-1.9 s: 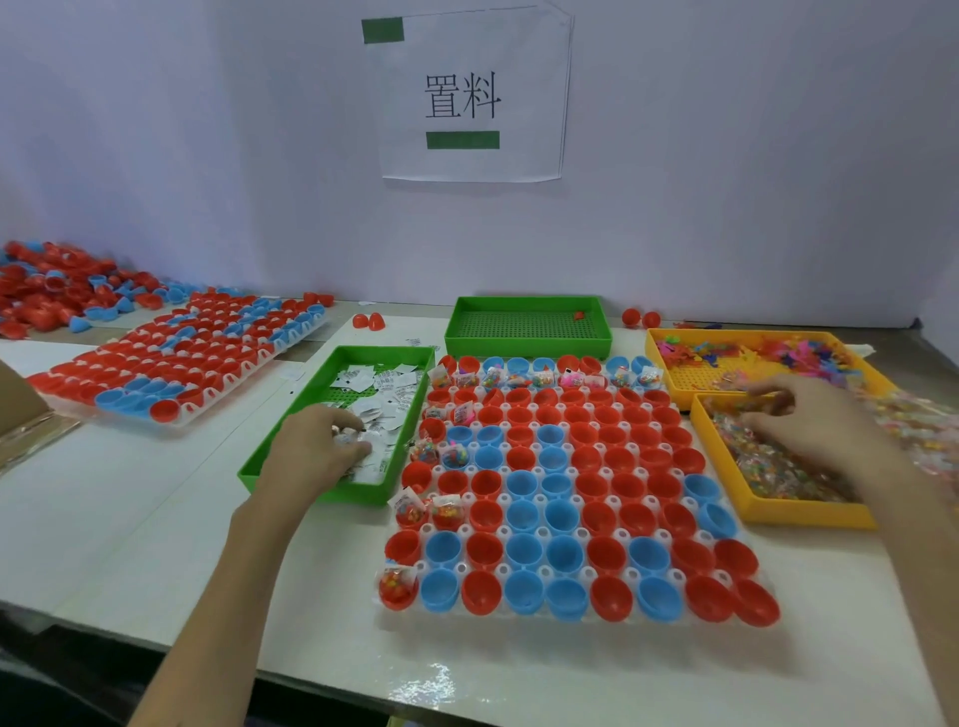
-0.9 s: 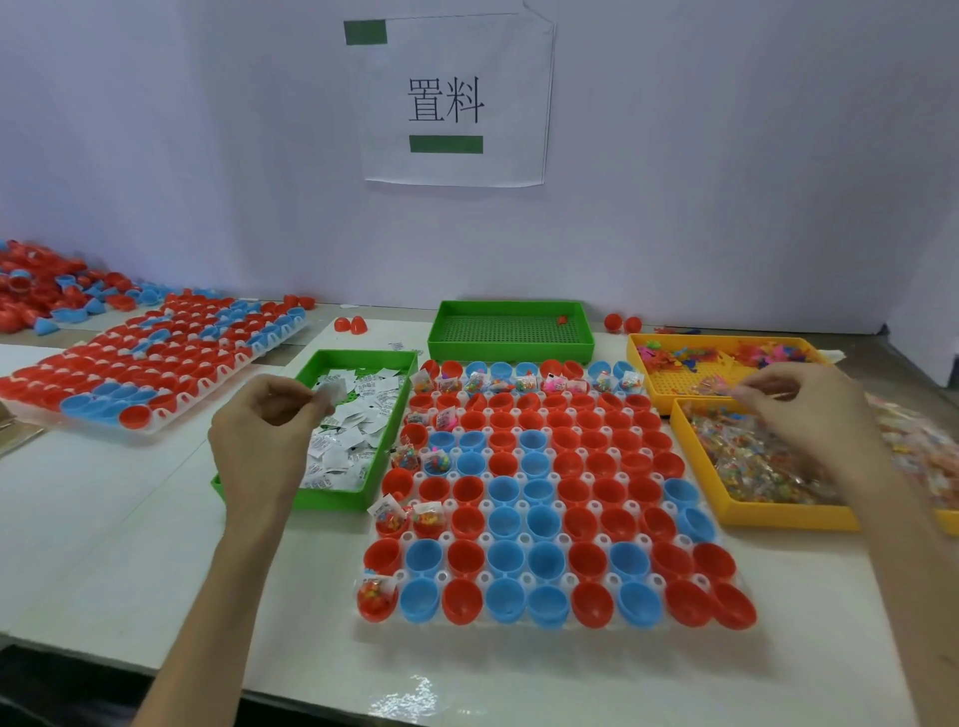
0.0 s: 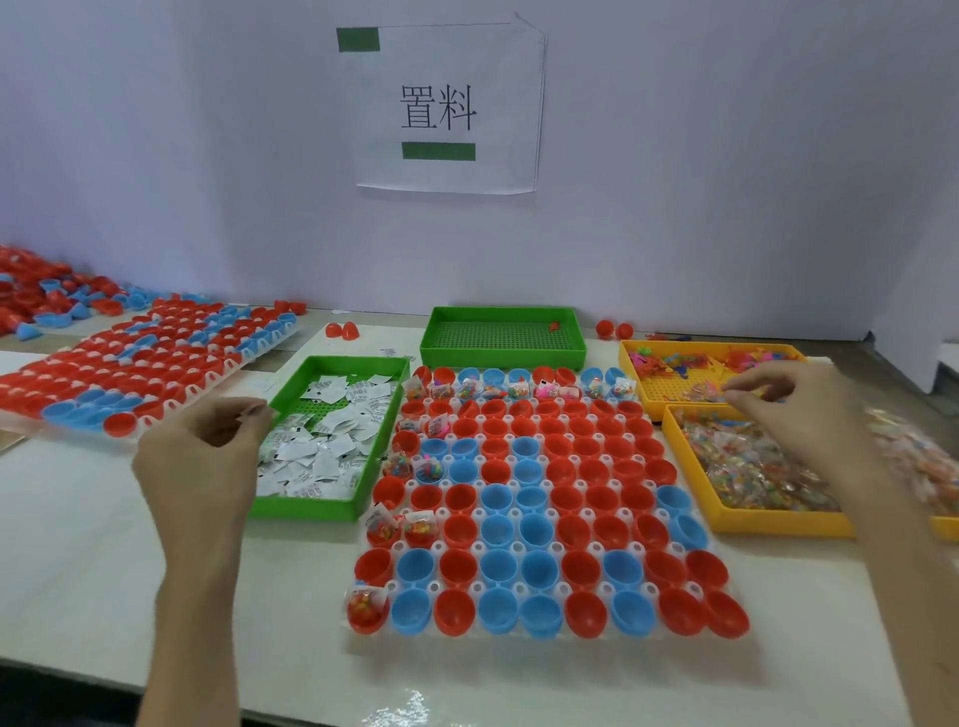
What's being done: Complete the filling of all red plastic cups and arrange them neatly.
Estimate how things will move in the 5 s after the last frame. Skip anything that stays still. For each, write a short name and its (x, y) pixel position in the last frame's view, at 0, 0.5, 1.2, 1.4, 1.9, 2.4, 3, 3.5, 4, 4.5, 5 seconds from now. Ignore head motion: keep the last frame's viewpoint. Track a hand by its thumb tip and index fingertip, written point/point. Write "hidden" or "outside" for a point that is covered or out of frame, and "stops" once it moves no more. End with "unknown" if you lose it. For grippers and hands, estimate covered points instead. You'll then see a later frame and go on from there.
small white paper slip: (267, 409) (525, 442) (506, 443) (489, 435) (480, 438) (504, 441) (518, 449) (497, 461) hidden hidden hidden
clear candy packet: (707, 393) (562, 445) (524, 443) (506, 432) (503, 435) (527, 440) (536, 450) (516, 460) (418, 503) (401, 573) (404, 594)
small red plastic toy: hidden hidden hidden hidden hidden (592, 400) (541, 434) (512, 451) hidden hidden hidden
left hand: (269, 411)/(265, 395) (511, 437)/(517, 436) (513, 449)/(516, 433) (499, 441)/(504, 424) (491, 439)/(496, 425) (525, 448)/(515, 433) (533, 458)/(519, 454) (512, 469)/(504, 447) (410, 506)/(426, 483) (411, 586)/(431, 574) (432, 600)/(446, 592)
right hand: (719, 391)/(721, 392) (566, 436)/(572, 435) (647, 375)/(635, 373) (680, 367)/(673, 367) (670, 383)/(656, 385) (589, 388)/(596, 376) (544, 433)/(557, 424) (524, 465)/(537, 445) (538, 430)/(541, 420) (554, 422)/(551, 415) (555, 418)/(551, 412)

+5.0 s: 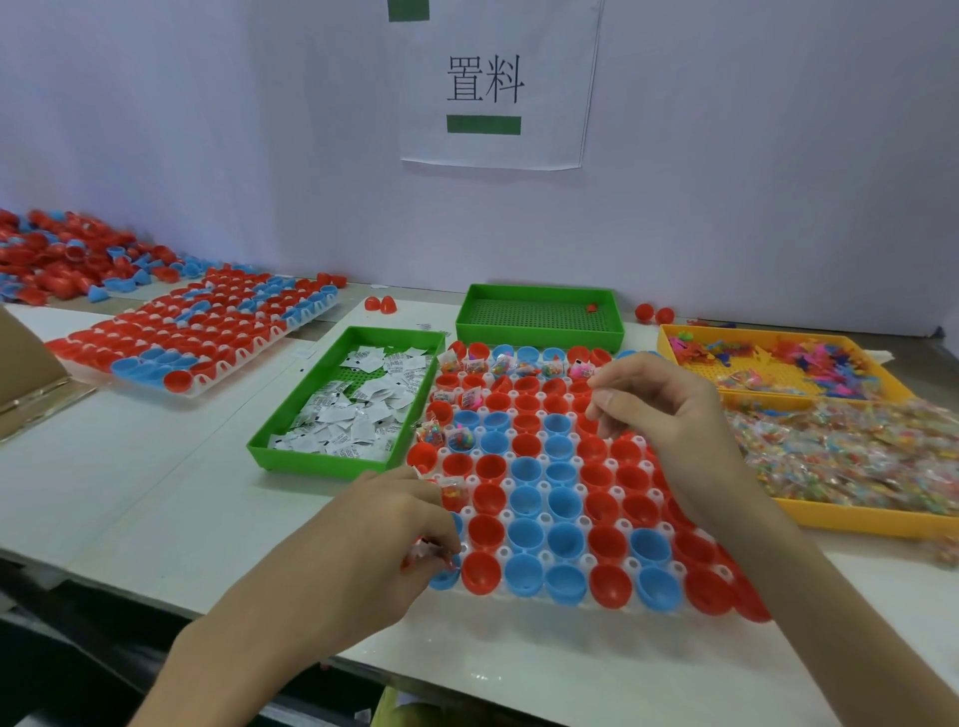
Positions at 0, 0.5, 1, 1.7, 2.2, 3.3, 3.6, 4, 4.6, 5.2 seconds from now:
small white paper slip: hidden hidden hidden hidden hidden (370, 406) (376, 378) (486, 344) (604, 404) (593, 441)
clear candy packet: hidden hidden hidden hidden hidden hidden hidden (793, 390) (711, 362) (578, 440)
left hand: (462, 559)/(475, 553) (459, 555)/(474, 536) (451, 560)/(468, 526) (455, 572)/(463, 569) (458, 576)/(476, 545) (370, 401)/(374, 402) (371, 370)/(375, 368) (482, 339)/(486, 328) (600, 417)/(617, 406) (587, 446)/(587, 434)
right hand: (592, 394)/(589, 387) (599, 392)/(592, 385) (603, 389)/(599, 382) (601, 391)/(598, 385) (610, 388)/(602, 381) (782, 412)/(773, 409) (748, 431)/(754, 425) (791, 385)/(784, 379) (719, 353)/(721, 337) (608, 398)/(605, 387)

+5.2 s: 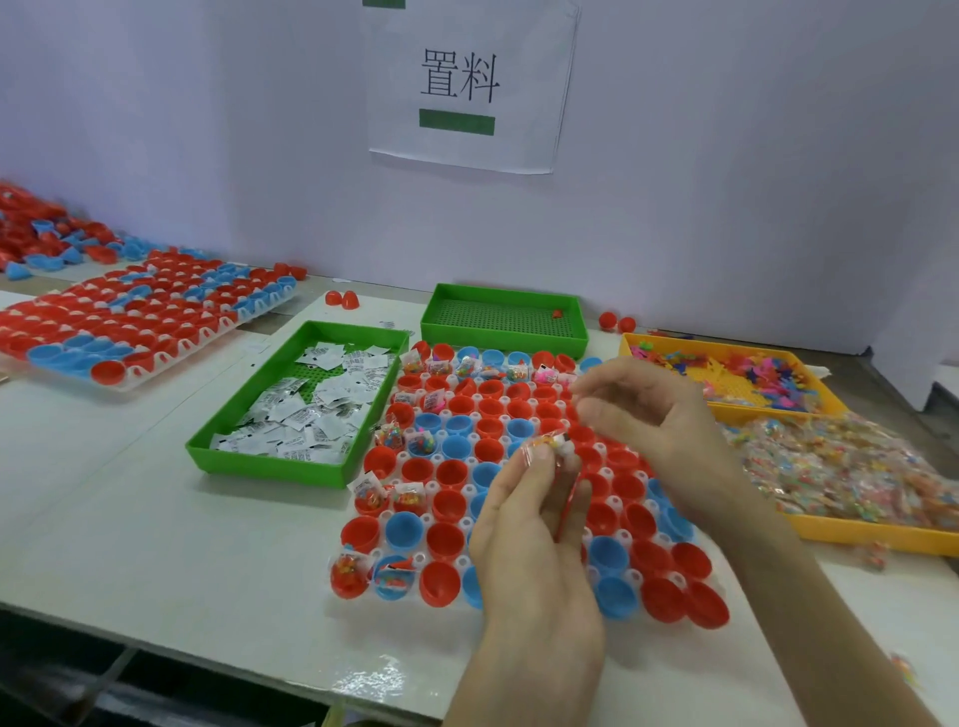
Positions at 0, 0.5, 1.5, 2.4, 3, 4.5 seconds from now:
small white paper slip: (560, 448) (558, 433) (543, 426) (615, 449) (537, 422) hidden
clear candy packet: (545, 447) (535, 428) (514, 419) (589, 435) (510, 422) (453, 401)
left hand: (555, 453)/(555, 440) (547, 426)/(540, 418) (529, 427)/(532, 407) (593, 443)/(603, 435) (519, 422)/(520, 427) (411, 416)/(425, 416)
right hand: (577, 404)/(574, 393) (667, 372)/(672, 345) (533, 428)/(515, 400) (590, 444)/(565, 378) (524, 420)/(518, 396) (462, 400)/(449, 389)

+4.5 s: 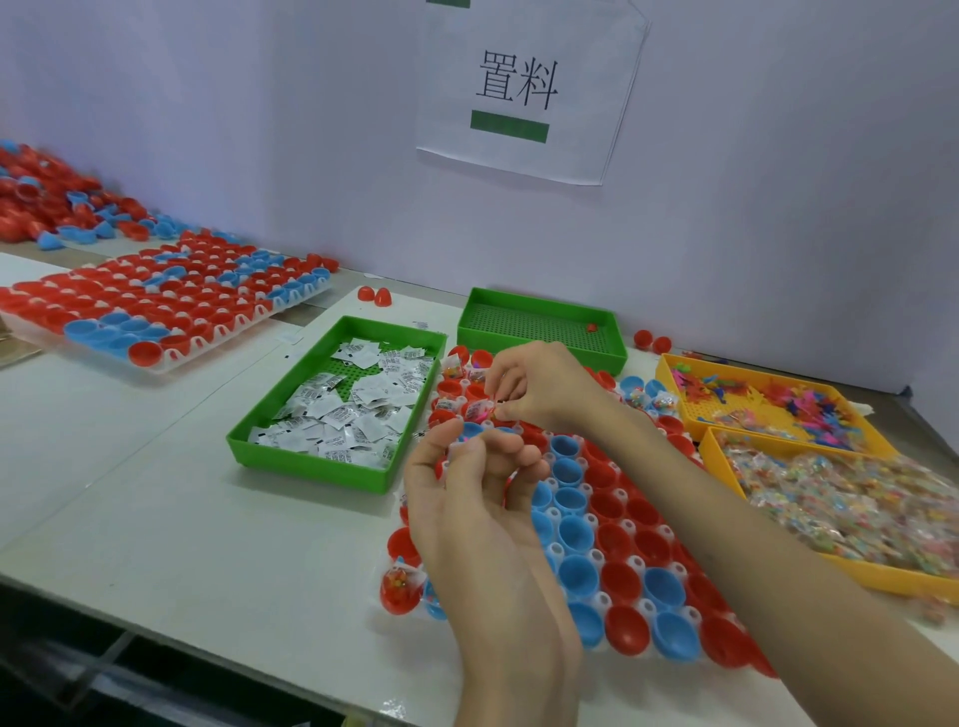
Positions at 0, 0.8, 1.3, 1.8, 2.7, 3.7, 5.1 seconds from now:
small white paper slip: hidden hidden hidden hidden (385, 425) (410, 356) (625, 442)
small blue plastic toy: hidden hidden hidden hidden hidden (711, 358) (630, 438)
left hand: (474, 429)/(491, 432) (485, 433)/(486, 425) (465, 440)/(448, 420) (441, 430)/(429, 411) (387, 422)/(392, 421) (409, 359)/(410, 347) (633, 442)/(633, 421)
right hand: (503, 411)/(491, 399) (511, 402)/(494, 394) (505, 410)/(487, 398) (505, 403)/(498, 382) (696, 414)/(690, 410) (711, 342)/(695, 342) (739, 452)/(740, 450)

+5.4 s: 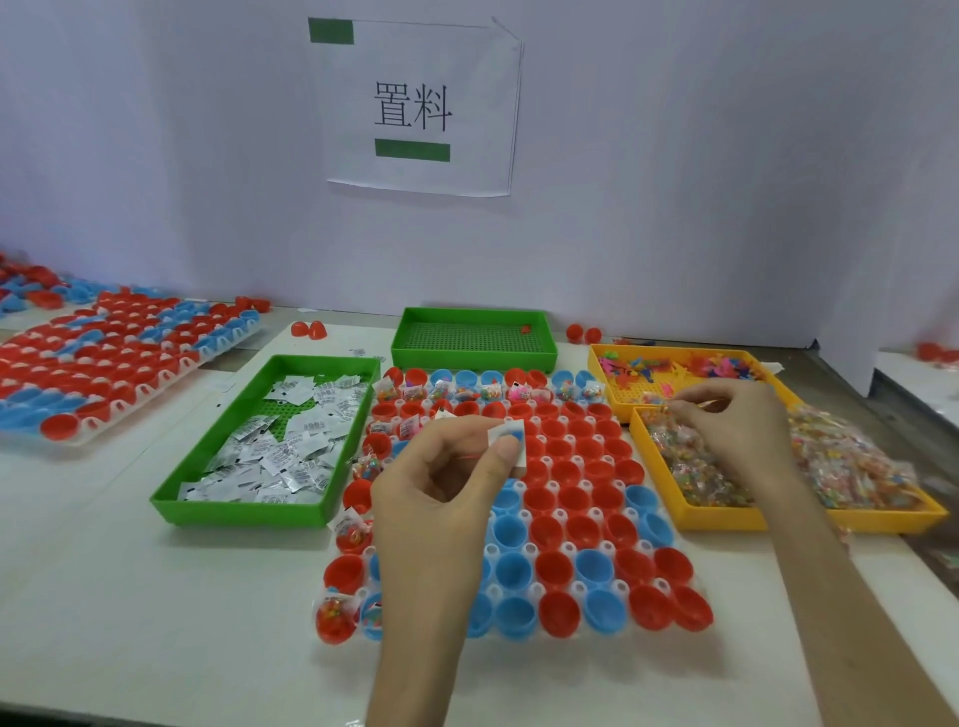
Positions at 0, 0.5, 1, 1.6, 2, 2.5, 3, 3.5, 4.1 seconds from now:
small white paper slip: (508, 445) (542, 456) (508, 467) (472, 400) (465, 428) stops
small blue plastic toy: (512, 436) hidden hidden (467, 405) hidden hidden hidden hidden hidden
clear candy packet: (659, 411) (547, 463) (512, 483) (473, 407) (466, 433) stops
small white paper slip: hidden hidden hidden hidden hidden hidden (318, 443) (291, 404) (303, 399)
left hand: (518, 439)/(515, 425) (553, 464)/(538, 441) (522, 467)/(499, 442) (418, 437)/(425, 433) (343, 417)/(368, 411) (279, 391)/(298, 383) (323, 439)/(314, 441) (298, 400)/(291, 400) (306, 391)/(302, 395)
right hand: (673, 399)/(672, 400) (525, 454)/(534, 445) (515, 470)/(504, 454) (467, 412)/(469, 399) (468, 429)/(463, 427) (471, 409)/(466, 404) (618, 388)/(618, 381) (636, 375)/(638, 368) (635, 346)/(640, 345)

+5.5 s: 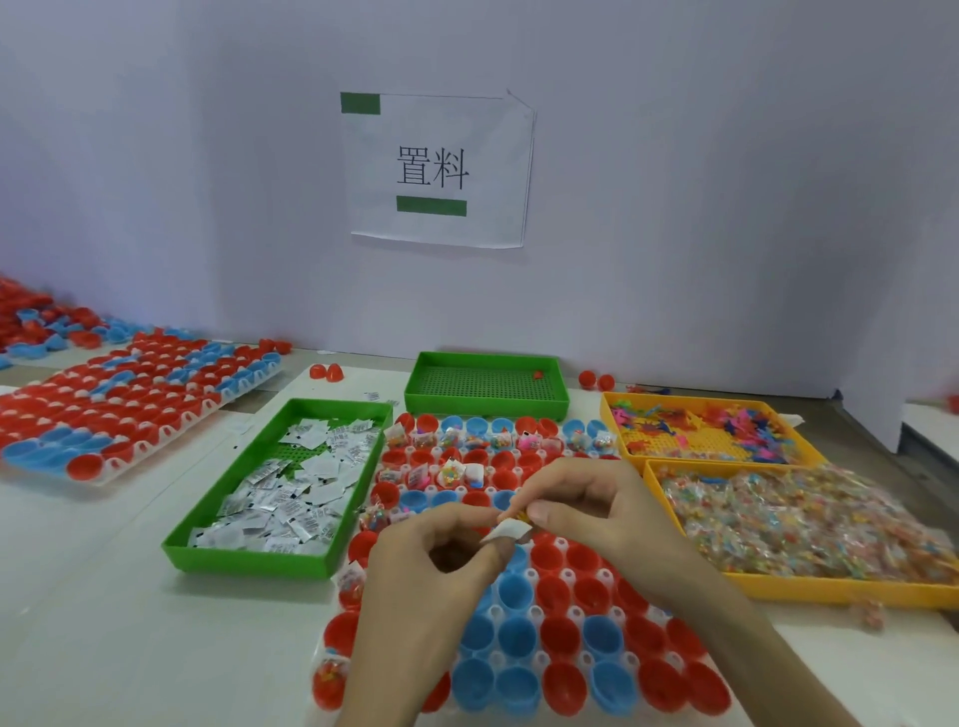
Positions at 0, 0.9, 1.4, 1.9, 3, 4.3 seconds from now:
small white paper slip: (508, 531) (480, 510) (504, 520) (511, 519) (509, 456) (505, 477)
small yellow plastic toy: (518, 516) (488, 493) (510, 504) (511, 508) (520, 447) (507, 479)
clear candy packet: hidden (679, 470) (590, 474) (522, 529) (506, 468) (506, 480)
left hand: (517, 537)/(519, 514) (494, 517)/(490, 519) (514, 532)/(512, 521) (519, 536)/(515, 527) (467, 515)/(461, 483) (337, 428)/(353, 416)
right hand: (529, 506)/(514, 504) (686, 463)/(672, 459) (576, 478)/(582, 444) (518, 536)/(521, 483) (512, 461)/(507, 433) (567, 415)/(550, 413)

